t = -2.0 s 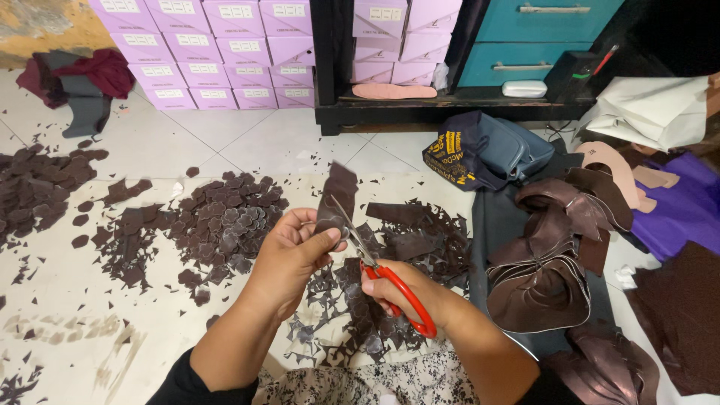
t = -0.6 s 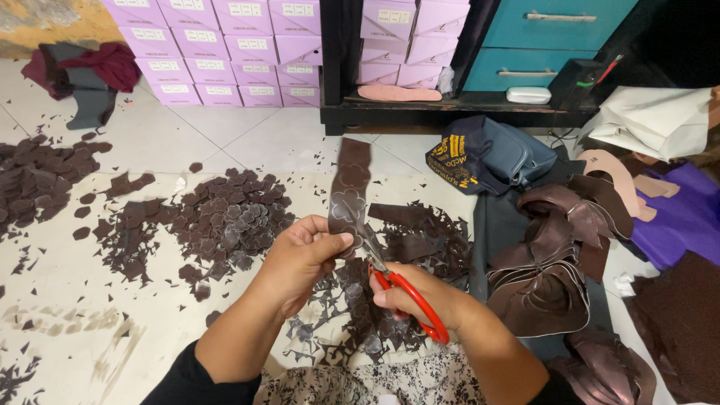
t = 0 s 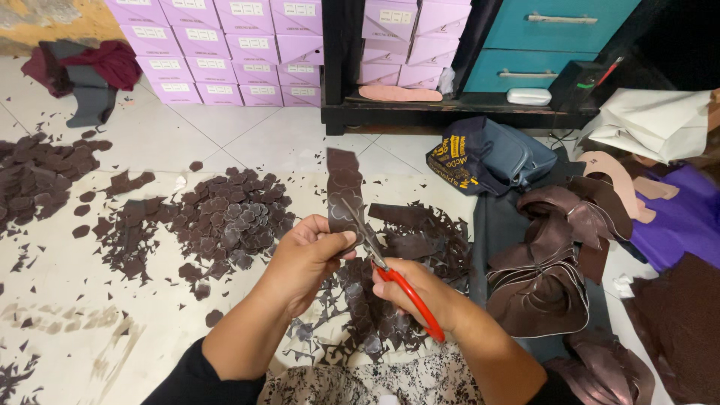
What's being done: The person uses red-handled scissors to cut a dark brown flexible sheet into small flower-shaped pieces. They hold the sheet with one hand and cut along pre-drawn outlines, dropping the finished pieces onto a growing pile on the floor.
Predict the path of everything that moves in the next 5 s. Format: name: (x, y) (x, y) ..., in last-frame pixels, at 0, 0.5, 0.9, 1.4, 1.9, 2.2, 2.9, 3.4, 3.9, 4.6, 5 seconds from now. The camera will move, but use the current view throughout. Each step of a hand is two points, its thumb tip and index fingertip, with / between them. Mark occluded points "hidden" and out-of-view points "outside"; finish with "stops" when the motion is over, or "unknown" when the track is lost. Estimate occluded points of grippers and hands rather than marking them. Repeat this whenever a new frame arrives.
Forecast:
left hand: (349, 235)/(340, 230) (350, 229)/(341, 227) (344, 229)/(338, 225) (340, 227)/(331, 223) (337, 226)/(327, 219) (335, 227)/(328, 221) (342, 222)/(344, 224) (341, 221)/(344, 227) (344, 216)/(350, 223) (345, 219)/(348, 225) (342, 219)/(343, 224)
right hand: (375, 287)/(382, 291) (372, 281)/(382, 290) (372, 285)/(384, 291) (370, 285)/(382, 293) (368, 286)/(380, 295) (369, 286)/(382, 296) (362, 277)/(376, 285) (362, 277)/(375, 285) (363, 273)/(370, 282) (364, 277)/(373, 285) (367, 277)/(377, 285)

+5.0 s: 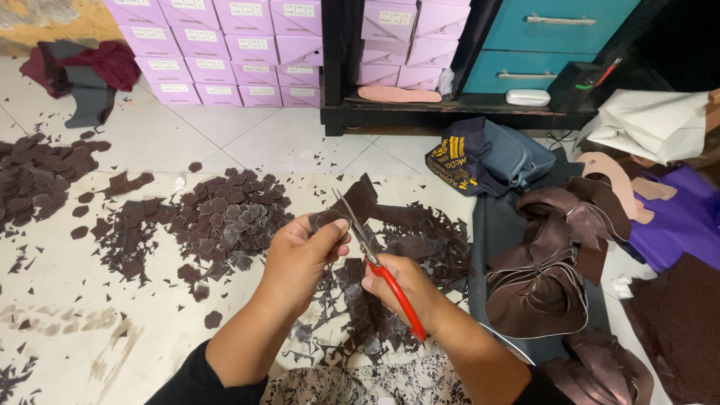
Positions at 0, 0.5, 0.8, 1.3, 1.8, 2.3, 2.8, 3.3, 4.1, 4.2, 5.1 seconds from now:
red-handled scissors: (377, 266) (376, 267) (376, 270) (376, 269) (374, 272) (373, 271) (373, 274) (374, 271) (374, 269) (373, 268) (368, 278)
dark brown strip with flower outlines: (353, 204) (352, 207) (348, 212) (345, 218) (345, 221) (349, 224) (379, 238) (379, 229) (377, 209) (368, 211) (360, 226)
left hand: (341, 223)/(343, 228) (329, 221)/(337, 229) (333, 226)/(340, 232) (334, 226)/(339, 231) (335, 225)/(345, 233) (334, 226)/(341, 232) (334, 224)/(346, 229) (337, 220)/(351, 228) (335, 220)/(348, 221) (332, 220)/(349, 216) (320, 226)/(344, 217)
right hand: (366, 280)/(376, 289) (366, 282)/(377, 291) (365, 286)/(377, 293) (366, 285)/(377, 294) (361, 289)/(366, 292) (362, 289)/(373, 297) (363, 293)/(370, 298) (363, 287)/(370, 295) (362, 283)/(370, 292) (362, 284)/(371, 294) (358, 294)/(365, 307)

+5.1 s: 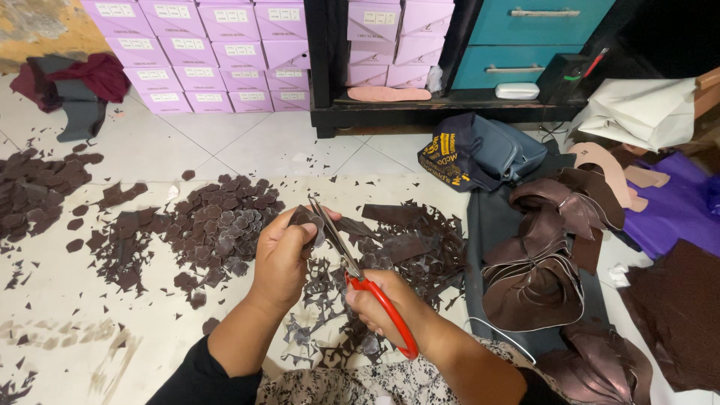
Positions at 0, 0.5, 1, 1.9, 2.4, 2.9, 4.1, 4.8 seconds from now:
red-handled scissors: (359, 279) (363, 278) (396, 248) (440, 204) (426, 197) (424, 199) (374, 248) (376, 248)
dark brown strip with flower outlines: (349, 227) (343, 228) (353, 262) (356, 227) (374, 246) (359, 253) (346, 237) (343, 243)
brown flower-shaped piece: (305, 222) (300, 220) (362, 256) (381, 217) (372, 209) (356, 208) (344, 182) (342, 187)
left hand: (308, 229)/(332, 219) (302, 228)/(325, 214) (366, 272)/(362, 278) (343, 210)/(346, 206) (350, 204)/(363, 209) (353, 210)/(360, 221) (338, 193)/(345, 200) (340, 199)/(343, 207)
right hand: (349, 295)/(357, 308) (356, 292)/(368, 305) (368, 263)/(380, 250) (398, 218)/(414, 215) (386, 209)/(403, 207) (381, 206)/(394, 209) (349, 254)/(365, 268) (354, 262)/(357, 265)

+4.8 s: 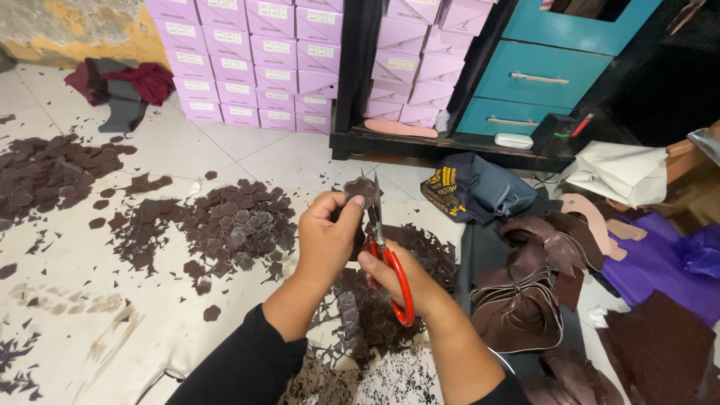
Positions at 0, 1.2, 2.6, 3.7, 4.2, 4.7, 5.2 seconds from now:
dark brown strip with flower outlines: (356, 239) (362, 242) (358, 250) (362, 256) (360, 256) (355, 242) (359, 254)
right hand: (363, 256)/(364, 262) (376, 243)/(372, 264) (375, 249)/(379, 271) (382, 243)/(380, 267) (379, 244)/(382, 270) (372, 247)/(382, 273) (377, 242)/(380, 270)

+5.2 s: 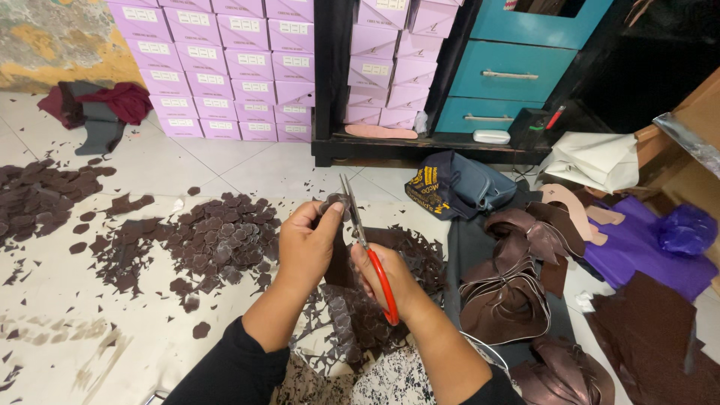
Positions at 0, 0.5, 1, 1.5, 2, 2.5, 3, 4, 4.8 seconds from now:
red-handled scissors: (367, 249) (365, 249) (362, 250) (368, 246) (367, 248) (364, 249) (370, 247) (374, 242) (404, 227)
dark brown strip with flower outlines: (339, 259) (335, 253) (334, 249) (341, 252) (337, 250) (334, 247) (340, 252) (343, 253) (366, 236)
brown flower-shaped piece: (336, 206) (329, 205) (324, 201) (336, 200) (329, 200) (325, 197) (337, 203) (341, 203) (332, 210)
right hand: (356, 246)/(361, 273) (356, 246)/(362, 276) (352, 248)/(362, 277) (358, 242)/(362, 272) (356, 244)/(364, 273) (352, 251)/(365, 277) (360, 243)/(364, 270) (363, 237)/(367, 266) (376, 245)/(390, 245)

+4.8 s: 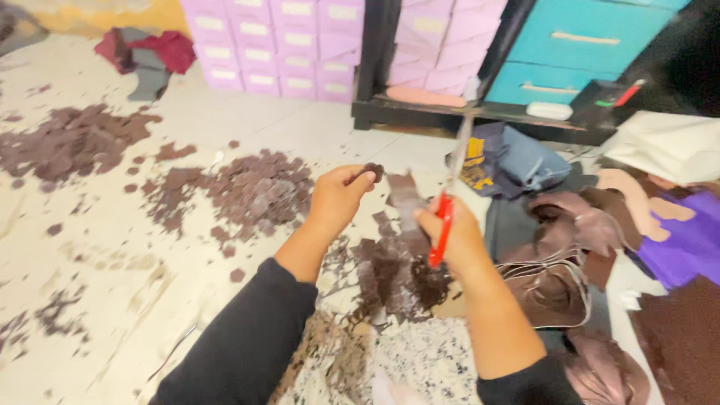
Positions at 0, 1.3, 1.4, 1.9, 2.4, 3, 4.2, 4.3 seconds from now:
red-handled scissors: (448, 197) (453, 193) (460, 193) (474, 189) (505, 196) (498, 195) (409, 221) (407, 221)
dark brown strip with flower outlines: (406, 202) (406, 204) (403, 201) (428, 191) (467, 180) (453, 182) (351, 154) (354, 156)
left hand: (371, 176)/(373, 176) (385, 199)/(402, 189) (379, 204)/(407, 194) (399, 207)/(427, 201) (447, 207)/(454, 196) (431, 214)/(435, 200) (379, 167)/(372, 166) (382, 168)/(375, 166)
right hand: (416, 214)/(430, 215) (424, 197)/(431, 211) (433, 192)/(431, 208) (440, 201)/(451, 201) (470, 188)/(479, 192) (458, 198)/(470, 200) (385, 225)/(399, 240) (384, 226)/(398, 240)

